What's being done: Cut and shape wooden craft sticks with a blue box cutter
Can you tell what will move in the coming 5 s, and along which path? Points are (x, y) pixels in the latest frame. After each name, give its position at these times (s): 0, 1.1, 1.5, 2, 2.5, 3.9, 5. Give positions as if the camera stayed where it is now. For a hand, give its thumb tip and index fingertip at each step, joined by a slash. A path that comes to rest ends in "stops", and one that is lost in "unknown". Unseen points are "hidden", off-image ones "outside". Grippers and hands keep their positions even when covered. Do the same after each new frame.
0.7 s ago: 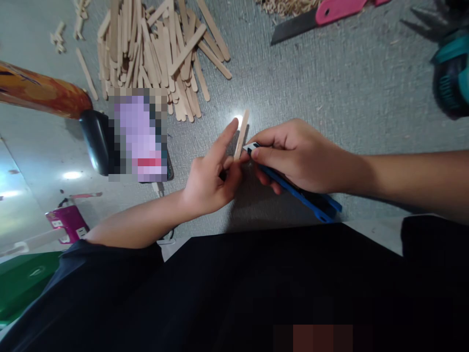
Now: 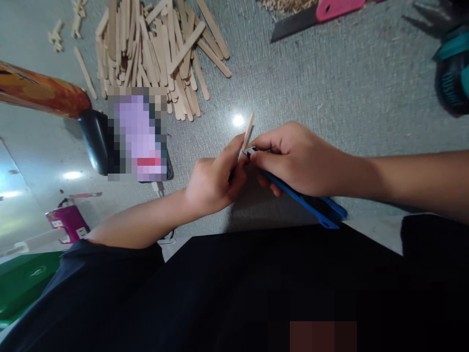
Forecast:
blue box cutter: (295, 189) (293, 182) (297, 182) (295, 179) (299, 180) (296, 141) (348, 91)
left hand: (241, 168)/(254, 135) (240, 165)/(251, 131) (245, 168)/(264, 141) (242, 166)/(258, 135) (243, 169)/(258, 138) (239, 154)/(247, 139) (235, 155)/(232, 161)
right hand: (241, 161)/(261, 179) (245, 160)/(259, 177) (247, 165)/(258, 183) (244, 161)/(255, 179) (247, 164)/(258, 182) (258, 149)/(268, 163) (298, 117)/(304, 116)

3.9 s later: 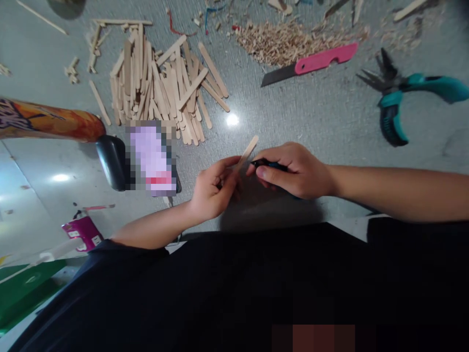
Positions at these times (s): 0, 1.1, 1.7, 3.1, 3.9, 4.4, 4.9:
blue box cutter: (282, 172) (312, 149) (293, 161) (295, 161) (294, 159) (296, 156) (301, 156)
wooden craft stick with slot: (245, 155) (248, 166) stops
left hand: (239, 176)/(245, 163) (236, 175)/(233, 179) (239, 172)/(240, 174) (239, 171)/(238, 174) (240, 173)/(240, 177) stops
right hand: (254, 176)/(262, 186) (283, 159)/(286, 159) (258, 174)/(265, 159) (257, 173)/(268, 164) (257, 172)/(265, 163) (259, 170)/(266, 161) (258, 172)/(269, 168)

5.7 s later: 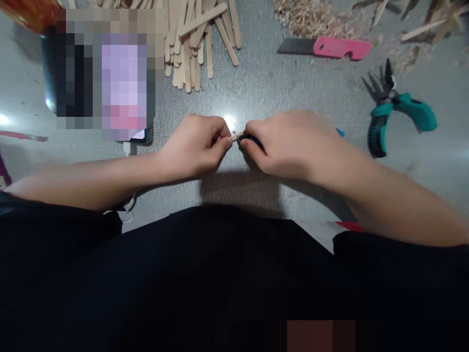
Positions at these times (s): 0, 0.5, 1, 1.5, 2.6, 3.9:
blue box cutter: (290, 137) (286, 141) (281, 144) (280, 146) (280, 144) (271, 145)

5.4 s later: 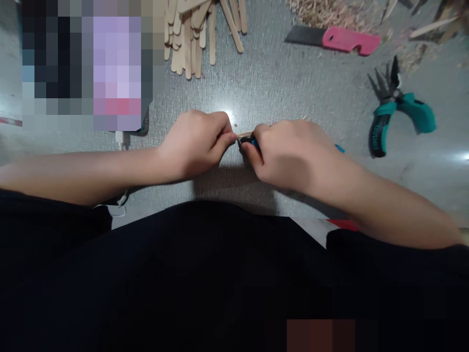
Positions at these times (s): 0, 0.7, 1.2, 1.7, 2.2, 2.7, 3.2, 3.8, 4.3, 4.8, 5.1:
blue box cutter: (289, 146) (292, 141) (291, 141) (290, 145) (289, 146) (296, 121) (288, 170) (289, 172) (303, 171) (283, 173) (283, 173)
left hand: (232, 135)/(226, 141) (234, 133)/(227, 141) (233, 133)/(227, 141) (234, 138)/(227, 140) (230, 134)/(227, 139) (226, 149)/(226, 153) (224, 153)/(226, 156) (221, 151)/(228, 155) (220, 149)/(223, 163) (221, 150)/(224, 159) (222, 151)/(225, 160)
right hand: (247, 145)/(257, 148) (247, 143)/(255, 143) (249, 141)/(255, 140) (247, 143)/(254, 142) (255, 146)/(261, 150) (267, 128)/(271, 127) (255, 150)/(262, 161) (253, 148)/(259, 160) (253, 151)/(258, 162) (251, 153)/(251, 159) (249, 153)/(250, 158)

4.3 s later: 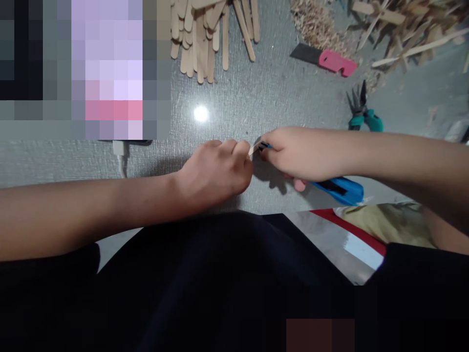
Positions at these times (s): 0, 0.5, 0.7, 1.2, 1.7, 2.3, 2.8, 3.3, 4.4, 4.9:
blue box cutter: (311, 174) (292, 176) (291, 176) (293, 181) (298, 182) (287, 158) (281, 156) (281, 162) (287, 167) (284, 166)
wooden craft stick with slot: (254, 149) (256, 146) (257, 145) (255, 147) (254, 147) (261, 118) (254, 112) stops
left hand: (234, 157)/(234, 170) (235, 157)/(234, 165) (236, 158)/(234, 166) (235, 157)/(233, 166) (230, 162)/(232, 167) (251, 137)/(240, 158) (255, 128)/(243, 151) (250, 132)/(245, 143) (256, 130)/(244, 147) (255, 129)/(244, 146)
right hand: (261, 157)/(268, 166) (260, 159)/(258, 164) (259, 158)/(256, 163) (256, 162)/(259, 169) (255, 170)/(257, 178) (269, 146)/(262, 142) (255, 131)/(255, 140) (253, 136)/(256, 144) (251, 140)/(265, 149) (252, 140)/(262, 149)

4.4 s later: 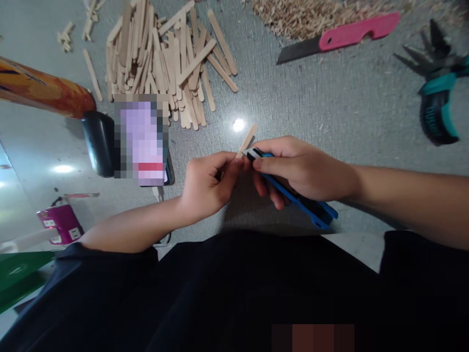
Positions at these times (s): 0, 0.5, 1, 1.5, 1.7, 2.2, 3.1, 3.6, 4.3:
blue box cutter: (290, 189) (288, 187) (282, 172) (283, 172) (289, 165) (298, 150) (270, 166) stops
wooden craft stick with slot: (247, 142) (244, 142) (253, 147) (261, 152) (244, 141) (220, 129) (236, 157) (225, 132) (238, 133)
left hand: (245, 158)/(246, 171) (244, 158)/(244, 170) (256, 168)/(248, 182) (259, 172)/(249, 185) (247, 159)/(243, 175) (223, 148)/(233, 161) (234, 179)/(241, 182) (229, 150)/(235, 160) (244, 154)/(243, 161)
right hand: (243, 168)/(257, 175) (246, 167)/(255, 175) (241, 164)/(244, 154) (243, 169)/(259, 164) (251, 152)/(265, 149) (251, 151)/(263, 144) (238, 147)/(249, 138) (207, 59)/(204, 67) (257, 166)/(256, 168)

